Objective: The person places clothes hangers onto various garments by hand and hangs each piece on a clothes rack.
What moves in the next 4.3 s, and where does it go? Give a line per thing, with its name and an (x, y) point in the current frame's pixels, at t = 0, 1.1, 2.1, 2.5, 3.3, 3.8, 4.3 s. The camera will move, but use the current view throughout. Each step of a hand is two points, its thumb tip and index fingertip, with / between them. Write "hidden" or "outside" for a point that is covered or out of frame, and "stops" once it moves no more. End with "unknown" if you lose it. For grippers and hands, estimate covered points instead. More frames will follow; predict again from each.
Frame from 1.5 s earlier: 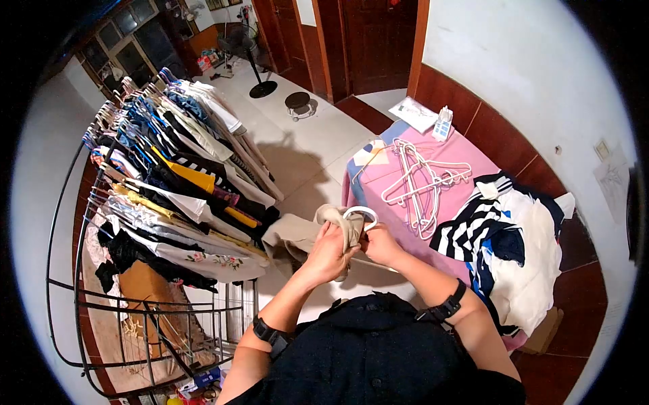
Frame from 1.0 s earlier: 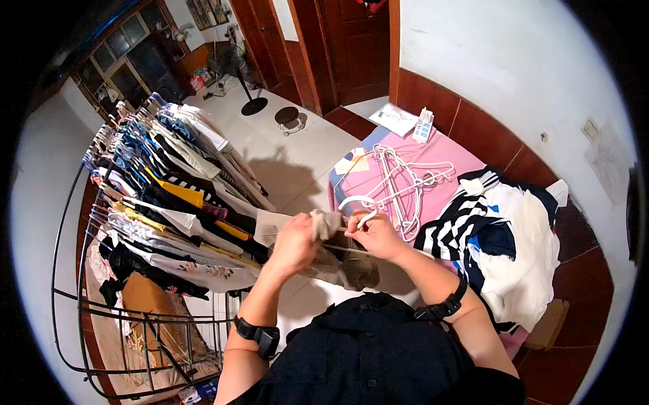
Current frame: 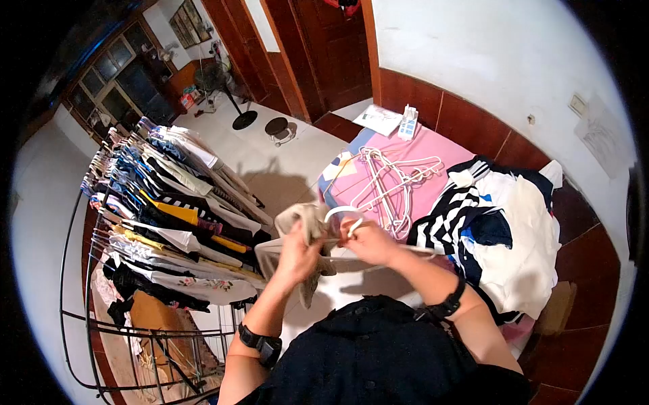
khaki zip jacket: (296, 228) (307, 254) (302, 254) (295, 273) (269, 256) (309, 313) (248, 334)
white plastic hanger: (350, 243) (291, 216) (242, 251) (249, 260) (221, 228) (252, 274) (209, 307)
left hand: (322, 232)/(320, 221) (283, 217)/(274, 214) (237, 252)/(234, 254) (236, 264)/(234, 262) (180, 290)/(154, 281) (234, 313)/(225, 311) (198, 339)/(179, 330)
right hand: (343, 239)/(345, 238) (383, 249)/(377, 240) (342, 224)/(342, 184) (336, 230)/(339, 222) (313, 166)/(312, 143) (324, 231)/(315, 226) (250, 298)/(259, 288)

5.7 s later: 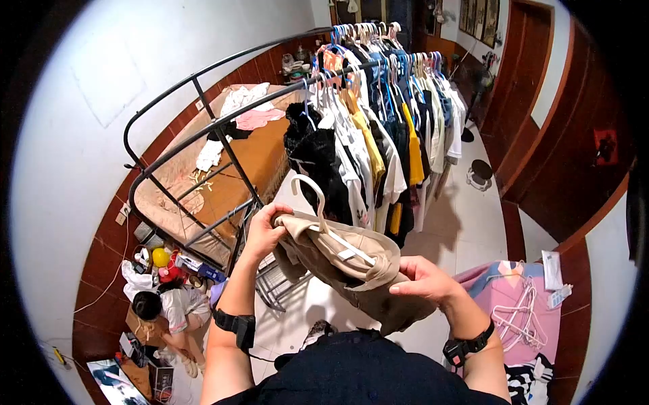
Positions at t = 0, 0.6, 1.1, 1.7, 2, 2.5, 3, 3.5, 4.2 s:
khaki zip jacket: (350, 273) (327, 213) (320, 182) (331, 167) (337, 182) (341, 236) stops
white plastic hanger: (324, 229) (298, 135) (311, 118) (311, 118) (311, 118) (311, 118) hidden hidden hidden
left hand: (287, 224)/(289, 210) (308, 189)/(283, 150) (328, 179)/(319, 143) (339, 173)/(333, 146) (335, 180)/(321, 154) (374, 281)/(377, 264) (460, 380)/(468, 374) outside outside
right hand: (389, 289)/(371, 270) (321, 179)/(318, 170) (322, 155)/(323, 145) (342, 158)/(346, 151) (358, 177)/(364, 168) (448, 322)/(453, 319) outside outside outside

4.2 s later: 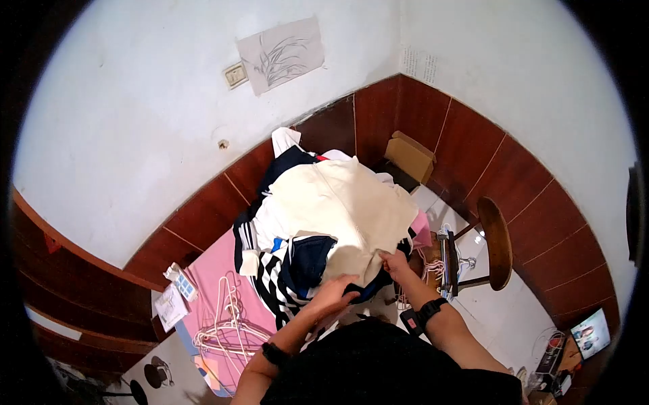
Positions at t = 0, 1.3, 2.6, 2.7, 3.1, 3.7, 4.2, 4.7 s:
cream zip-neck top: (345, 208) (360, 237) outside outside (281, 399) (255, 363) (250, 366) (263, 380)
white plastic hanger: (228, 319) (228, 319) (228, 319) (228, 319) (228, 319) (229, 329) (234, 330) (225, 342)
left hand: (357, 295)/(358, 277) (358, 278)/(359, 267) outside outside outside (254, 370)/(258, 366) (249, 376)/(250, 371) (249, 404)/(252, 398)
right hand: (380, 249)/(381, 249) (377, 282)/(365, 276) outside outside (252, 387)/(251, 384) (221, 346)/(210, 337) (214, 340)/(212, 340) (204, 351)/(198, 349)

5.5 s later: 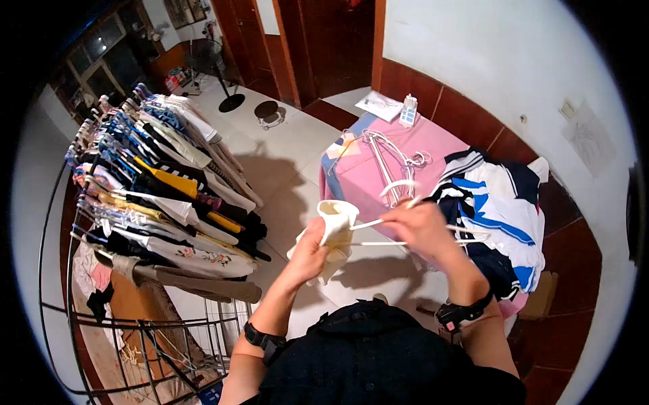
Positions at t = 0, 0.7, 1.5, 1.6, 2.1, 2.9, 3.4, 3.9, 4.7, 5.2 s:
cream zip-neck top: (330, 238) (343, 232) (386, 236) (395, 253) (427, 255) (421, 247) (437, 248) (428, 258) (407, 249) (410, 243)
white plastic hanger: (401, 225) (409, 219) (450, 223) (452, 217) (439, 214) (384, 227) (402, 232) (379, 243) (369, 241) (385, 208)
left hand: (325, 247)/(341, 221) (369, 252)/(369, 212) (408, 224)/(419, 203) (415, 220)/(420, 204) (431, 212)/(419, 201) (378, 219)/(359, 223) (379, 217)/(363, 216) (377, 229)/(370, 228) (378, 237)/(366, 237) (345, 226)/(338, 210)
right hand: (388, 221)/(386, 216) (406, 225)/(401, 222) (438, 220)/(446, 222) (443, 215)/(451, 214) (428, 215)/(422, 200) (470, 216)/(470, 206) (493, 210)/(497, 207) (479, 206)/(493, 205) (437, 238)/(438, 230) (450, 216)/(446, 206)

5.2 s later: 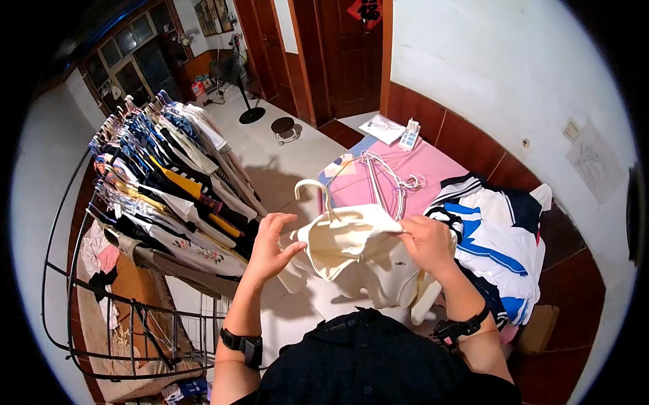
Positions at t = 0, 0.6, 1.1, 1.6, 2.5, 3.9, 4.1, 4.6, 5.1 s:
cream zip-neck top: (355, 253) (332, 274) (326, 322) (311, 322) (226, 336) (128, 261) (134, 256) (140, 246) (154, 256)
white plastic hanger: (332, 218) (322, 248) (302, 311) (280, 313) (182, 314) (96, 225) stops
left hand: (299, 231)/(293, 217) (302, 280)/(294, 274) (290, 334)/(276, 340) (263, 335)/(252, 332) (179, 331)/(167, 327) (104, 249)/(103, 249) (112, 245)/(111, 245) (128, 246)/(124, 244) (190, 285)/(187, 279)
right hand: (401, 231)/(397, 222) (382, 256)/(379, 247) (364, 294)/(363, 287) (362, 313)/(355, 309) (238, 343)/(236, 338) (110, 251)/(110, 250) (112, 246)/(113, 245) (134, 243)/(135, 236) (201, 278)/(203, 272)

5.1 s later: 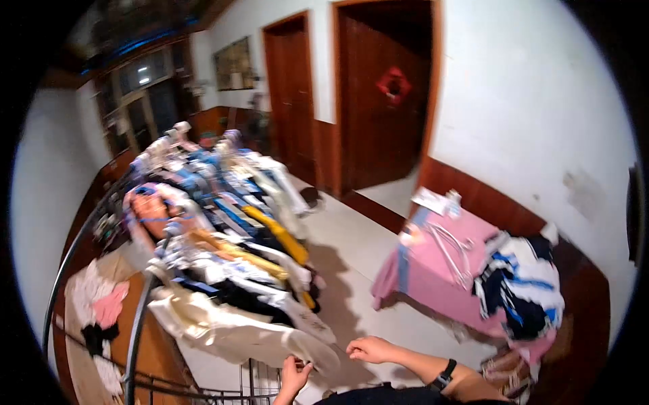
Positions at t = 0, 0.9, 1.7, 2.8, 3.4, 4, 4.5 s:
white and blue jacket: (527, 281) (527, 281) (541, 264) (556, 276) (555, 299) (528, 301) (465, 319)
left hand: (312, 363)/(300, 357) (476, 336)/(474, 335) (519, 281)/(522, 276) (542, 303)/(544, 301) (529, 325)/(532, 320) (513, 328)/(512, 326) (430, 307)/(435, 299)
right hand: (351, 351)/(348, 345) (500, 345)/(498, 342) (521, 310)/(521, 313) (550, 297)/(550, 293) (540, 328)/(537, 322) (520, 315)/(521, 309) (488, 311)/(487, 304)

